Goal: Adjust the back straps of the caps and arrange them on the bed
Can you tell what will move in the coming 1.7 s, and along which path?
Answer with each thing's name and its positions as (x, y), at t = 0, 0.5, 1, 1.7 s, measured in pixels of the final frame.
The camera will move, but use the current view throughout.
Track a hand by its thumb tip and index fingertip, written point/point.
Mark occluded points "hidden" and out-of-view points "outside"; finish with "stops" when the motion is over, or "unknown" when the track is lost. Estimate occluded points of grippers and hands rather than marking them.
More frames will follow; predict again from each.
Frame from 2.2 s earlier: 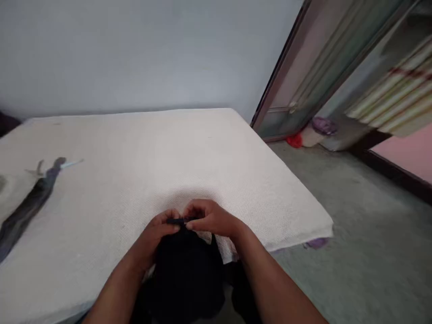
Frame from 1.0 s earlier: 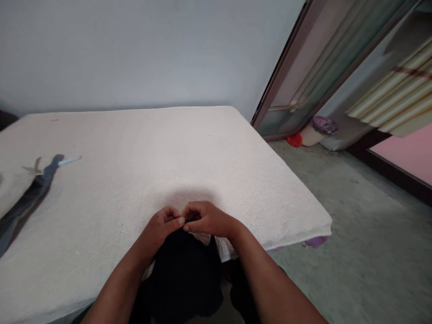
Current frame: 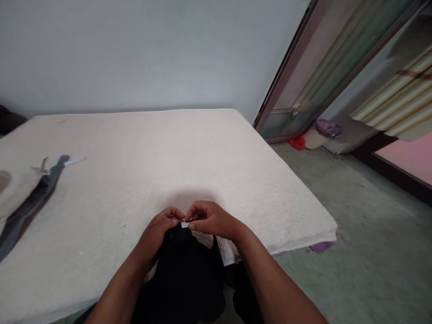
left hand: (180, 219)/(183, 218) (179, 222)/(179, 219) (183, 225)/(176, 224) (180, 217)/(181, 228)

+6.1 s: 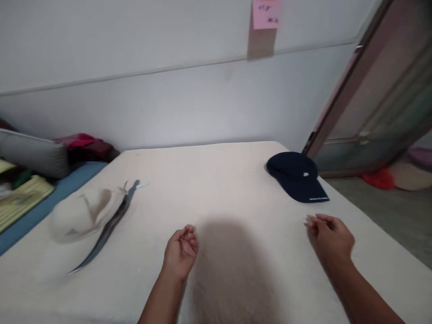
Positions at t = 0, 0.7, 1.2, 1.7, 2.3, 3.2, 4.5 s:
beige baseball cap: (80, 225) (80, 225) (74, 229) (74, 224) (82, 215) (158, 193) (217, 271)
left hand: (188, 230)/(188, 227) (80, 273)/(73, 272) (76, 274)/(69, 274) (75, 265)/(69, 268) (88, 239)/(85, 242) (161, 232)/(164, 228) (175, 234)/(188, 235)

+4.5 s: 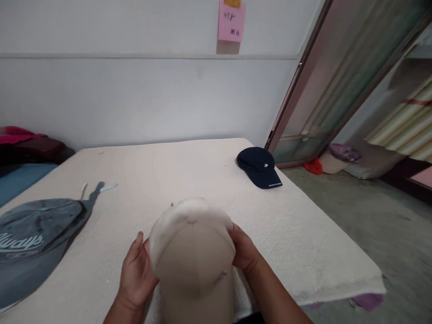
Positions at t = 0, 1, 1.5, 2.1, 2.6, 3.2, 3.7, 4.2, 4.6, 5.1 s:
beige baseball cap: (194, 261) (176, 307) (179, 299) (180, 296) (183, 300) (182, 301) (183, 300) (183, 302) stops
right hand: (222, 234)/(214, 225) (209, 265)/(192, 261) (196, 227)/(189, 238) (197, 232)/(202, 238) (196, 241)/(201, 246) (195, 241)/(200, 246) (193, 243)/(198, 247) (192, 248)/(195, 253) (193, 253)/(196, 257) (197, 249)/(197, 249)

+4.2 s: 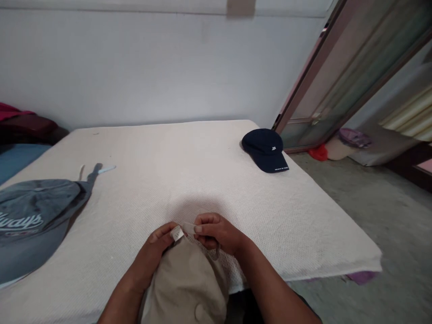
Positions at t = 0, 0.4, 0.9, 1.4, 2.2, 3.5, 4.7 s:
left hand: (181, 230)/(184, 232) (182, 232)/(183, 234) (184, 233)/(186, 235) (183, 234)/(184, 234) (182, 236)/(185, 237) (183, 236)/(187, 236) (187, 237)/(189, 237)
right hand: (196, 230)/(199, 234) (197, 235)/(200, 238) (200, 231)/(201, 231) (198, 234)/(198, 236) (195, 233)/(197, 238) (196, 238)/(198, 243) (197, 240)/(200, 244)

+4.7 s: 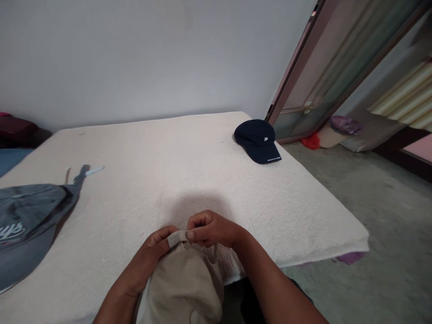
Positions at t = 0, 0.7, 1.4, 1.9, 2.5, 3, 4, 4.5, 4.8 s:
right hand: (187, 237)/(192, 240) (186, 239)/(193, 243) (186, 241)/(193, 244) (185, 240)/(191, 244) (183, 227)/(183, 226) (191, 223)/(189, 232) (181, 233)/(187, 236) (182, 237)/(178, 229) (178, 238)/(178, 231)

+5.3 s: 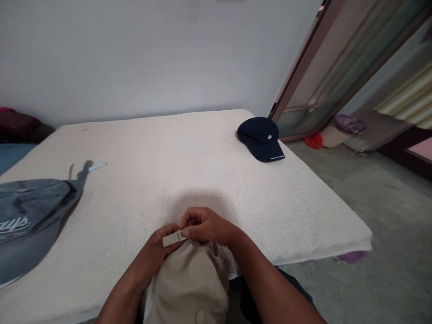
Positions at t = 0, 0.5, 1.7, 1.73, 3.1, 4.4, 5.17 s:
beige baseball cap: (188, 283) (188, 283) (190, 284) (190, 284) (192, 279) (174, 220) (205, 138)
left hand: (188, 235)/(187, 232) (189, 238)/(175, 234) (180, 233)/(173, 247) (180, 233)/(173, 247) (180, 226)/(188, 225) (141, 214)/(140, 198) (153, 205)/(159, 197)
right hand: (182, 235)/(183, 230) (184, 235)/(185, 230) (185, 242)/(184, 231) (185, 242)/(184, 231) (195, 217)/(191, 212) (215, 195)/(202, 200) (236, 154)/(230, 148)

